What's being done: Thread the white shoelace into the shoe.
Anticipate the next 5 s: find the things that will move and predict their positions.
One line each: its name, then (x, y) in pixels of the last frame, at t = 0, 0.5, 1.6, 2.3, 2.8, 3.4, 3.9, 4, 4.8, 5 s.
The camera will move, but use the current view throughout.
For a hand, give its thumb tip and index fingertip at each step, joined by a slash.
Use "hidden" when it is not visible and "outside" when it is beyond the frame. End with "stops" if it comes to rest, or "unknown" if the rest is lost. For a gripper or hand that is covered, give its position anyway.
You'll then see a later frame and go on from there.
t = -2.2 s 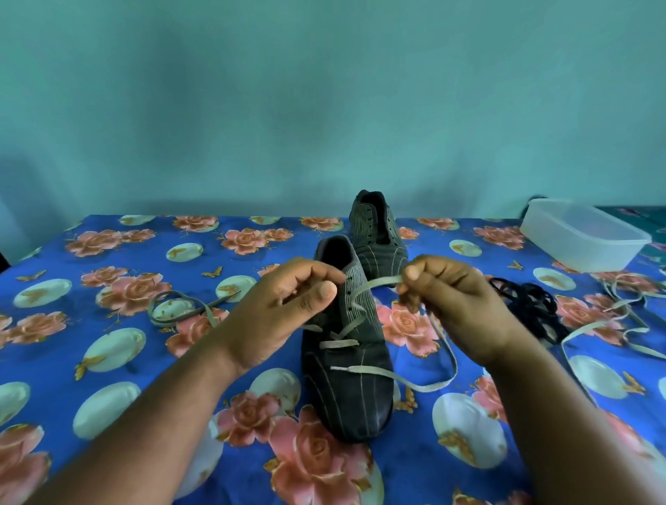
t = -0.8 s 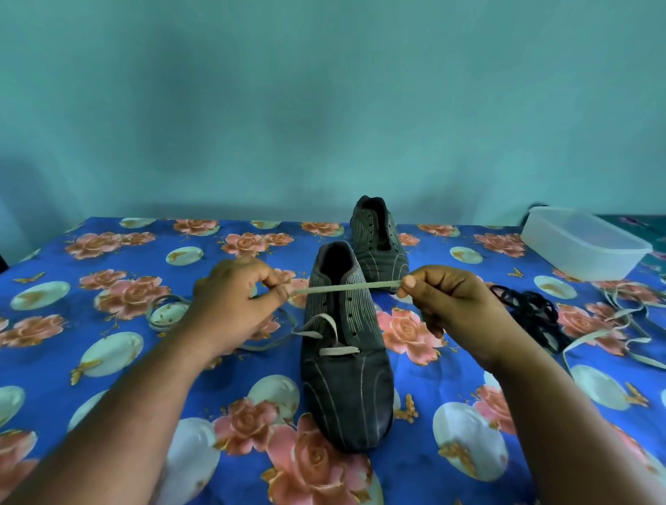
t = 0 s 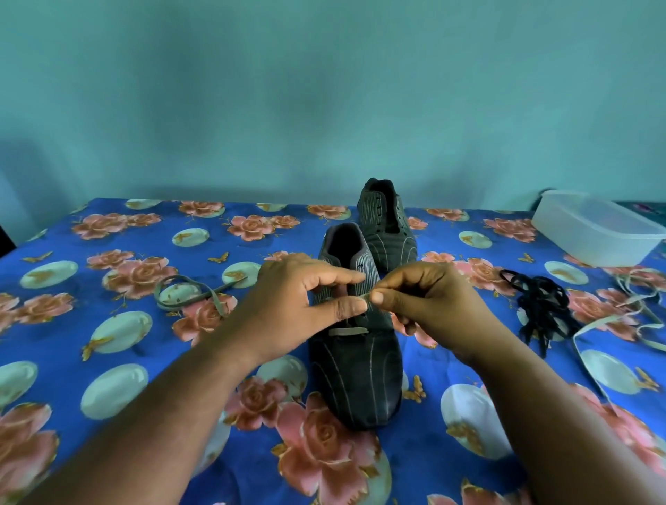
white shoelace: (364, 298) (356, 301) (359, 328) (359, 328) (364, 328) (376, 307) (351, 319) (348, 319) (352, 321) (383, 301)
left hand: (365, 301)/(366, 277) (353, 299)/(347, 304) (357, 317)/(352, 315) (360, 309)/(356, 313) (367, 311)/(360, 312) (351, 332)/(331, 251) (355, 339)/(336, 249) stops
right hand: (375, 295)/(378, 300) (369, 283)/(357, 290) (380, 292)/(376, 285) (376, 293)/(371, 285) (382, 322)/(383, 308) (458, 262)/(450, 259) (376, 311)/(385, 312) (389, 301)/(395, 305) (382, 299)/(390, 302) (428, 266)/(432, 274)

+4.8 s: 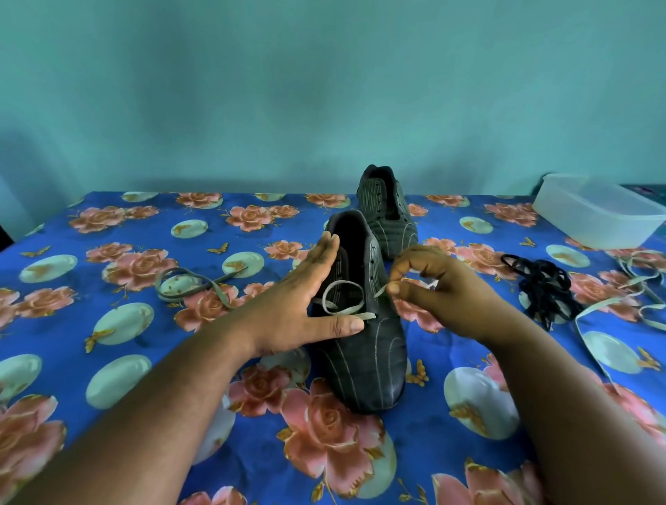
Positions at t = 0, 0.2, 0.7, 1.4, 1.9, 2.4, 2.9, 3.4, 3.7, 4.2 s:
white shoelace: (354, 307) (385, 287) (383, 292) (357, 311) (353, 310) (378, 291) (383, 289) (384, 288) (348, 314) (341, 315)
left hand: (358, 326)/(337, 236) (359, 326)/(338, 235) (359, 327)/(336, 235) (327, 295)/(315, 307) (329, 291)/(319, 302) (335, 269)/(306, 271) (351, 286)/(321, 254) (354, 286)/(323, 271) (346, 284)/(334, 282) (332, 284)/(331, 280)
right hand: (384, 284)/(392, 288) (430, 252)/(434, 260) (399, 275)/(394, 259) (390, 280)/(397, 292) (393, 281)/(396, 290) (441, 243)/(443, 266) (443, 312)/(430, 304) (445, 233)/(442, 236) (352, 283)/(349, 283) (332, 283)/(332, 289)

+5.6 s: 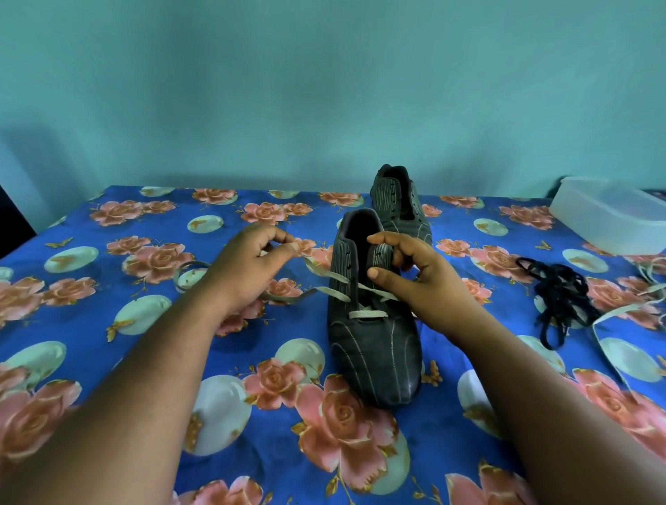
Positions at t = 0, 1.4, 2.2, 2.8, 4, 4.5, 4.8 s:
white shoelace: (338, 278) (366, 292) (331, 277) (366, 292) (344, 299) (339, 283) (341, 298)
left hand: (295, 244)/(297, 247) (343, 282)/(332, 283) (290, 250)/(280, 259) (347, 277)/(336, 283) (345, 282)/(339, 284) (346, 292)/(346, 271) (345, 277)/(335, 284)
right hand: (373, 271)/(372, 239) (376, 270)/(374, 239) (376, 271)/(375, 241) (376, 267)/(374, 241) (361, 284)/(355, 280) (355, 283)/(353, 282) (354, 279)/(352, 278)

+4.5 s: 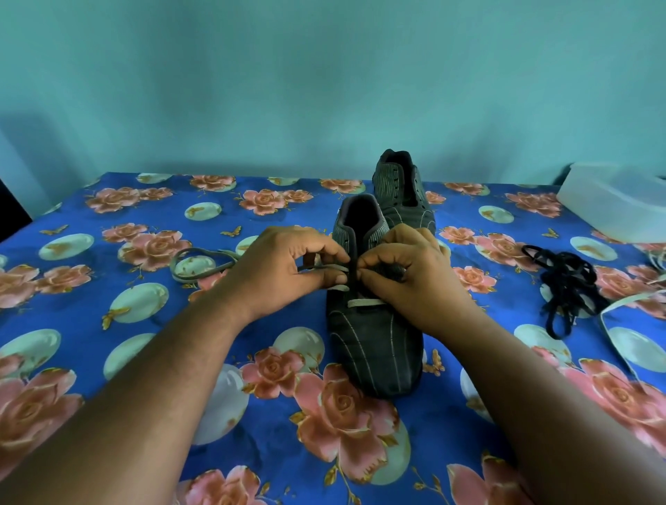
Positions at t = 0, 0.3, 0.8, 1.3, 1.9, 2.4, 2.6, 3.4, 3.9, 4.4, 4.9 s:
white shoelace: (339, 271) (341, 286) (341, 285) (339, 268) (341, 268) (361, 316) (363, 318) (396, 259) (393, 263) (380, 249) (388, 262)
left hand: (346, 279)/(346, 258) (346, 264)/(336, 272) (341, 252)/(330, 276) (267, 250)/(279, 247) (334, 294)/(309, 303) (372, 277)/(360, 304) (343, 247)/(357, 246) (379, 266)/(380, 275) (375, 260)/(382, 262) (334, 242)/(336, 252) (369, 252)/(360, 257)
right hand: (355, 271)/(354, 269) (355, 266)/(353, 266) (356, 268)/(358, 282) (376, 280)/(394, 265) (383, 266)/(382, 263) (356, 283)/(356, 273) (358, 276)/(356, 269) (460, 229)/(463, 242) (452, 242)/(441, 211) (441, 238)/(442, 272) (408, 252)/(415, 281)

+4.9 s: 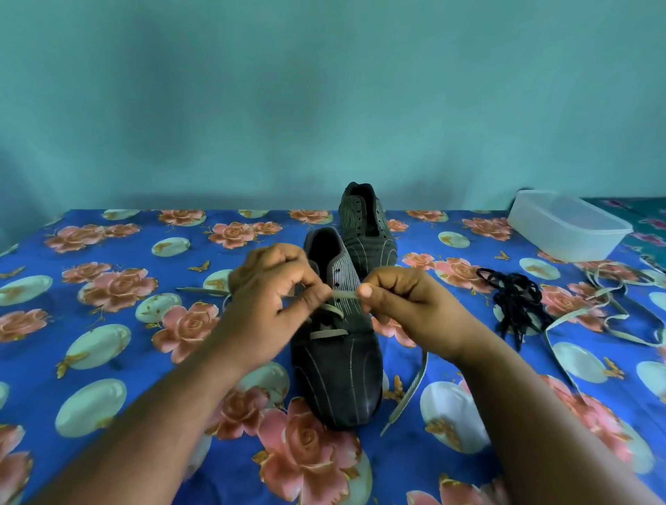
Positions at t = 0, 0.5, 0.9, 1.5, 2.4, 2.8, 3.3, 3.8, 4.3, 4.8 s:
white shoelace: (344, 295) (350, 290) (336, 279) (342, 294) (334, 309) (334, 308) (339, 312) (339, 309) (352, 294) (327, 305)
left hand: (326, 287)/(318, 291) (333, 279)/(341, 260) (297, 278)/(283, 286) (341, 296)/(340, 294) (332, 282)/(331, 282) (319, 289)/(320, 288) (329, 298)/(331, 295) (334, 298)/(335, 264) (333, 314)/(324, 250) (326, 336)/(309, 253)
right hand: (362, 285)/(371, 312) (372, 277)/(375, 304) (390, 260)/(384, 281) (356, 284)/(358, 291) (356, 264)/(340, 255) (357, 272)/(342, 256) (359, 270)/(347, 258) (350, 297)/(354, 298) (439, 254)/(434, 260) (354, 298)/(359, 298)

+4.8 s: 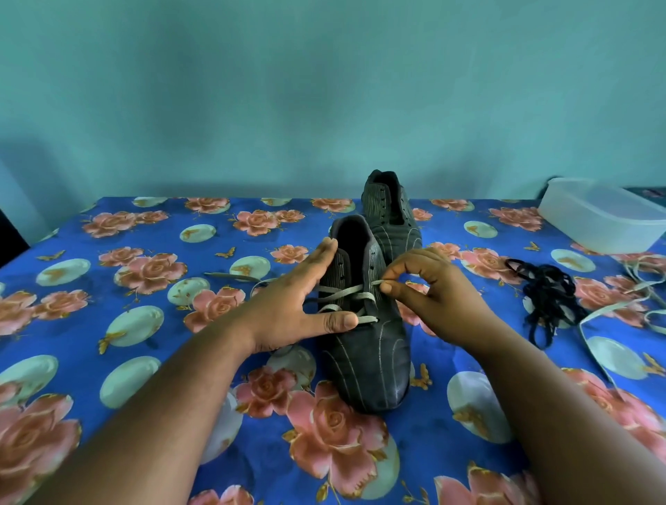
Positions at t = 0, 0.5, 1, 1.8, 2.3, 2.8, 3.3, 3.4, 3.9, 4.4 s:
white shoelace: (354, 292) (360, 290) (362, 293) (359, 295) (361, 295) (355, 291) (358, 293) (358, 294) (367, 290) (365, 289)
left hand: (353, 322)/(335, 240) (354, 322)/(335, 241) (354, 323)/(336, 240) (356, 325)/(339, 241) (345, 291)/(333, 270) (320, 278)/(314, 299) (333, 265)/(322, 263) (342, 271)/(326, 257) (353, 276)/(329, 261) (344, 274)/(333, 262)
right hand: (381, 285)/(386, 285) (443, 255)/(443, 253) (413, 262)/(414, 263) (407, 262)/(407, 265) (384, 281)/(382, 275) (390, 276)/(391, 278) (461, 238)/(464, 256) (465, 256)/(469, 264) (448, 272)/(447, 271) (448, 285)/(450, 290)

